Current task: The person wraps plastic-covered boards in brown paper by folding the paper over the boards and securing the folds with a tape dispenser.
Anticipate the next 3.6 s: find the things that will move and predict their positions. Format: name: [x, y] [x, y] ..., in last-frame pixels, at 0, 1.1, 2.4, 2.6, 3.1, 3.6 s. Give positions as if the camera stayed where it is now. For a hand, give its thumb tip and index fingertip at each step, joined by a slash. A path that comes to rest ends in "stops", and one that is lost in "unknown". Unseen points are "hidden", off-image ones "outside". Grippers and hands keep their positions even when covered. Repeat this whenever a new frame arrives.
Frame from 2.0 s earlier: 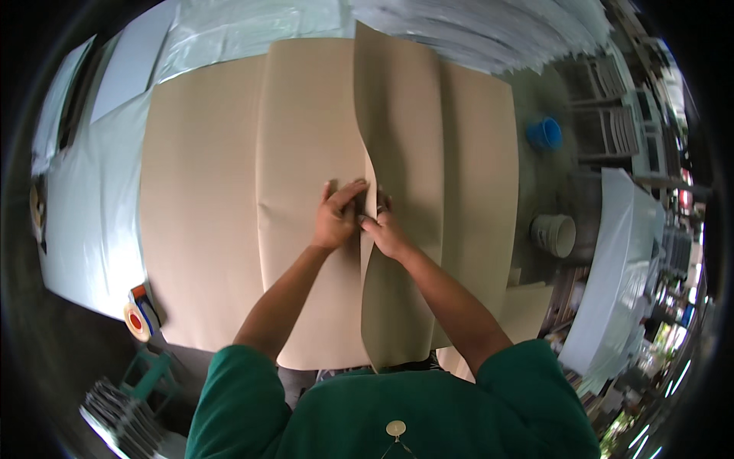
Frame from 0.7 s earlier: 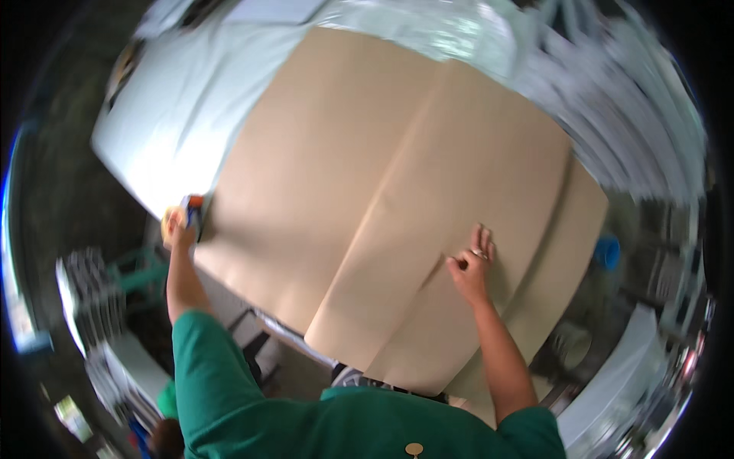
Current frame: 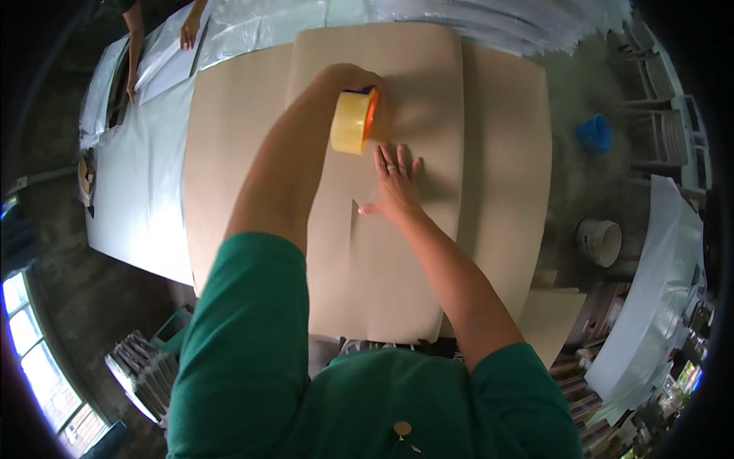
board wrapped in brown paper: [373, 184] [373, 181] [371, 180] [378, 177] [382, 186] [394, 203]
orange and blue tape dispenser: [357, 118] [348, 311] [324, 332] [304, 353] [227, 185] [227, 185]
left hand: [384, 92]/[362, 93] [351, 314]/[322, 275] [349, 325]/[336, 321] [329, 333]/[317, 326] [293, 215]/[279, 198] [339, 296]/[323, 280]
right hand: [366, 211]/[380, 147] [371, 193]/[367, 129] [355, 153]/[368, 95] [358, 157]/[369, 105] [413, 314]/[409, 294] [478, 293]/[474, 290]

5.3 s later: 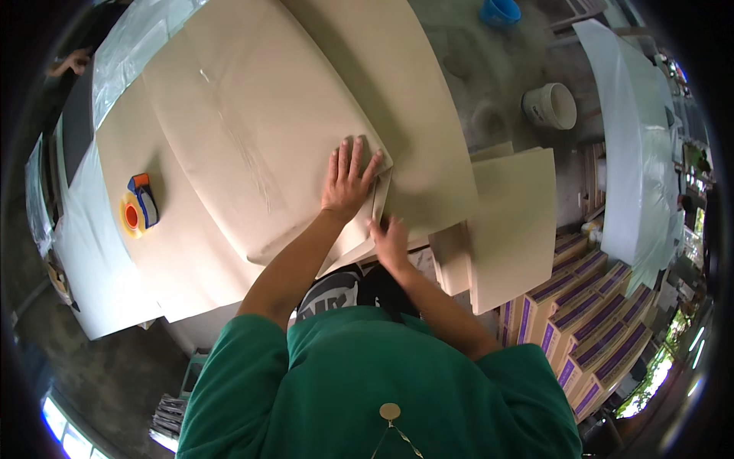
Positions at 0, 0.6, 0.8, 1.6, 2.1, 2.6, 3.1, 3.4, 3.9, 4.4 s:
board wrapped in brown paper: [262, 135] [291, 150] [290, 137] [276, 123] [299, 116] [285, 110] [282, 114] [285, 111] [309, 151] [330, 89]
orange and blue tape dispenser: [139, 208] [139, 208] [139, 208] [138, 198] [233, 98] [325, 151] [253, 266] [170, 232] stops
left hand: [371, 176]/[379, 150] [316, 249]/[313, 229] [319, 243]/[312, 223] [168, 180]/[147, 185] [226, 110]/[230, 77] [346, 149]/[347, 128] [270, 262]/[258, 243] [189, 227]/[165, 219] [257, 58]/[258, 69] [260, 173]/[256, 160]
right hand: [367, 220]/[379, 212] [389, 177]/[390, 204] [364, 139]/[354, 161] [334, 183]/[385, 130] [327, 179]/[383, 128] [335, 182]/[382, 130] [343, 150]/[370, 99] [358, 113]/[390, 86] [275, 272]/[269, 243] [408, 71]/[428, 66]

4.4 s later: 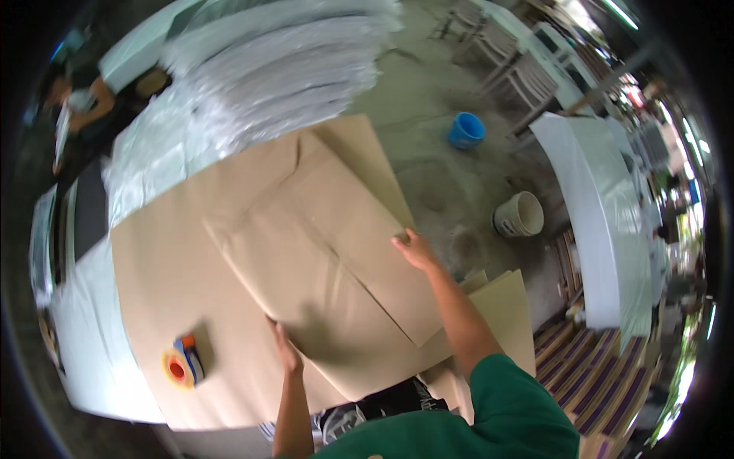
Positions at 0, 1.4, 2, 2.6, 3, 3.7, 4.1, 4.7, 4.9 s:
board wrapped in brown paper: [327, 258] [331, 281] [321, 282] [318, 278] [320, 273] [320, 274] [322, 268] [320, 272] [313, 267]
left hand: [271, 328]/[265, 314] [369, 402]/[370, 403] [329, 369]/[321, 341] [364, 336]/[372, 315] [371, 329]/[381, 308] [376, 326]/[385, 303] [338, 347]/[353, 328] [321, 349]/[316, 345] [308, 344]/[309, 342]
right hand: [390, 239]/[406, 227] [419, 353]/[428, 357] [398, 332]/[371, 306] [422, 308]/[401, 284] [406, 364]/[416, 342] [410, 342]/[404, 351] [395, 343]/[392, 362] [363, 311]/[380, 305] [342, 331]/[396, 298]

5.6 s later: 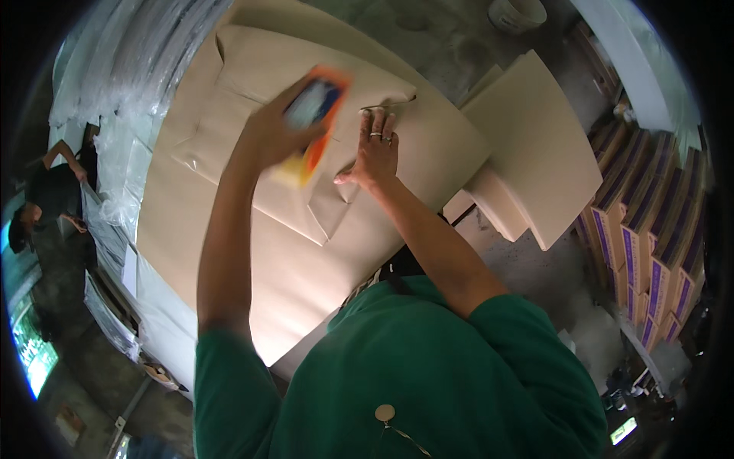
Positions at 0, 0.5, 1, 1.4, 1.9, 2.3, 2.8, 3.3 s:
board wrapped in brown paper: [287, 129] [295, 126] [282, 128] [279, 126] [289, 227] [192, 229] [583, 105] [544, 142]
orange and blue tape dispenser: [310, 124] [287, 216] [258, 267] [234, 271] [242, 275] [248, 277] stops
left hand: [321, 129]/[307, 88] [305, 211]/[294, 200] [288, 268]/[276, 258] [256, 251]/[243, 250] [213, 314]/[224, 293] [167, 341]/[168, 312] [360, 202]/[387, 153] [482, 157]/[481, 164]
right hand: [341, 180]/[370, 113] [342, 169]/[372, 113] [332, 121]/[350, 77] [351, 83]/[375, 79] [397, 222]/[400, 214] [270, 124]/[283, 84] [676, 117]/[660, 99] [557, 109]/[572, 98]

